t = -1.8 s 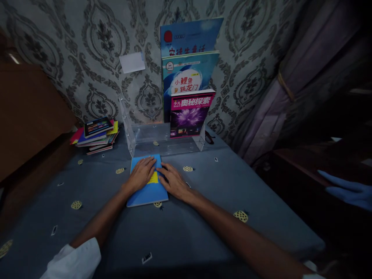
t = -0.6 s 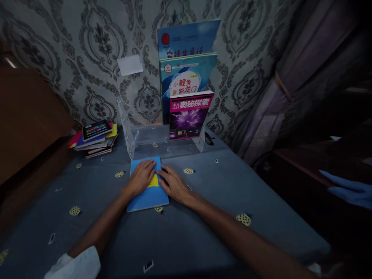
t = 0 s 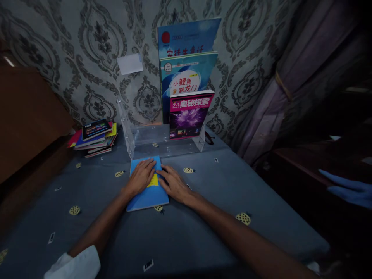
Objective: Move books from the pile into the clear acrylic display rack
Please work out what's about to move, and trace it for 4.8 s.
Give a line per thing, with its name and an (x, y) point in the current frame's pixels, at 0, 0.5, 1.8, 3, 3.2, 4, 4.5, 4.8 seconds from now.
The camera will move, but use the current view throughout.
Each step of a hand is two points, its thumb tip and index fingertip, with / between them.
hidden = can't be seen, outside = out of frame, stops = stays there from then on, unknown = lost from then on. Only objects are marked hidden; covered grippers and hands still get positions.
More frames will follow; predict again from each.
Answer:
right hand: (159, 179)/(154, 171) (159, 179)/(155, 171) (154, 165)/(151, 161) stops

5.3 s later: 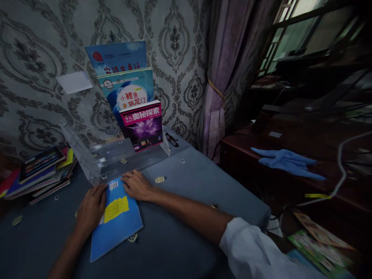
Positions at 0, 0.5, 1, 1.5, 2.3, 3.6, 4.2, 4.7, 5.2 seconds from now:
blue paperback with yellow heart on the cover: (116, 212) (116, 212) (116, 212) (122, 215) (134, 211) stops
left hand: (105, 192)/(109, 186) (105, 192)/(109, 186) (105, 192)/(109, 186) (109, 192)/(113, 186) (119, 192)/(124, 184) (136, 185)/(144, 178) (136, 184)/(144, 179) (136, 184)/(143, 178) (127, 188)/(134, 182)
right hand: (123, 185)/(120, 183) (122, 185)/(120, 184) (122, 186)/(121, 184) (126, 186)/(124, 183) (145, 178)/(139, 177) (146, 179)/(137, 169) (146, 179)/(136, 174) stops

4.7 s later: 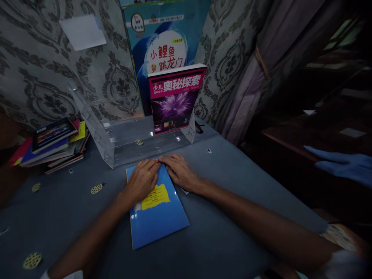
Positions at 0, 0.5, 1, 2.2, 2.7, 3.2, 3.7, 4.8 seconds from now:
blue paperback with yellow heart on the cover: (155, 200) (155, 200) (154, 198) (154, 197) (153, 194) (149, 187) (149, 188) (151, 190)
left hand: (155, 171)/(163, 165) (145, 173)/(151, 168) (129, 177)/(135, 171) (130, 178)/(135, 171) (129, 174)/(134, 169) (141, 167)/(145, 163) (155, 164)/(160, 157) (155, 167)/(164, 163)
right hand: (166, 167)/(155, 160) (166, 167)/(156, 161) (168, 163)/(156, 158) (168, 163)/(158, 160) (166, 161)/(156, 159) (166, 158)/(155, 153) (167, 159)/(157, 148) (167, 160)/(155, 151)

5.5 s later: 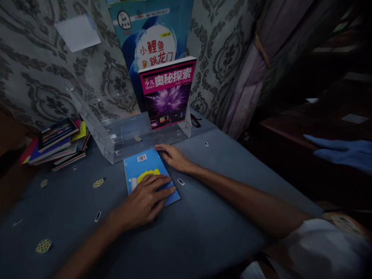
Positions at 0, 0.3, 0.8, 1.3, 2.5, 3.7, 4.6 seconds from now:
blue paperback with yellow heart on the cover: (149, 178) (149, 178) (150, 181) (160, 175) stops
left hand: (163, 197)/(176, 190) (159, 192)/(170, 186) (138, 174)/(139, 169) (148, 170)/(151, 165) (150, 171)/(152, 162) (150, 168)/(151, 158) (182, 201)/(191, 186)
right hand: (164, 154)/(152, 148) (162, 155)/(153, 149) (162, 163)/(152, 160) (171, 155)/(162, 153) (164, 156)/(158, 151) (168, 154)/(158, 149) (168, 151)/(158, 148)

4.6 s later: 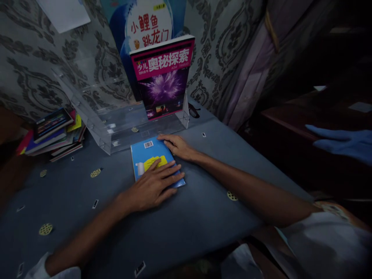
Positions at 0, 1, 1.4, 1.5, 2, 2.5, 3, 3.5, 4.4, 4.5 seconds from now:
blue paperback with yellow heart on the cover: (155, 165) (155, 165) (154, 165) (154, 165) (153, 166) (159, 186) (173, 232) (166, 226) (159, 171) (159, 172)
left hand: (176, 190)/(185, 176) (167, 193)/(186, 183) (168, 192)/(186, 184) (168, 193)/(185, 184) (161, 198)/(171, 181) (164, 250)/(162, 198) (163, 272)/(175, 259) (133, 273)/(136, 219) (142, 175)/(137, 161) (141, 176)/(137, 161)
right hand: (164, 142)/(154, 139) (168, 155)/(158, 150) (173, 164)/(162, 162) (174, 166)/(163, 164) (174, 179)/(164, 167) (186, 222)/(171, 191) outside/(188, 257) (204, 222)/(185, 201) (175, 166)/(170, 158) (175, 166)/(169, 159)

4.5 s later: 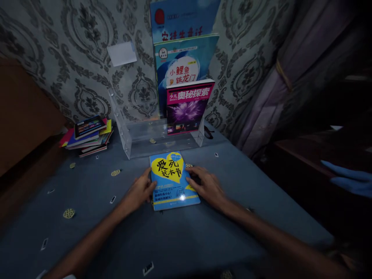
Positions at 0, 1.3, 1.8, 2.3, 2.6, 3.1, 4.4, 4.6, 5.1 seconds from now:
left hand: (157, 181)/(154, 168) (153, 168)/(154, 163) (163, 159)/(168, 154) (175, 157)/(181, 151) (175, 156)/(181, 151) (175, 159)/(182, 156) (181, 202)/(196, 198) stops
right hand: (188, 178)/(183, 171) (184, 166)/(177, 160) (182, 162)/(176, 156) (183, 163)/(175, 158) (184, 163)/(176, 158) (185, 158)/(179, 148) (184, 159)/(175, 154) (185, 159)/(176, 156) (184, 161)/(178, 159)

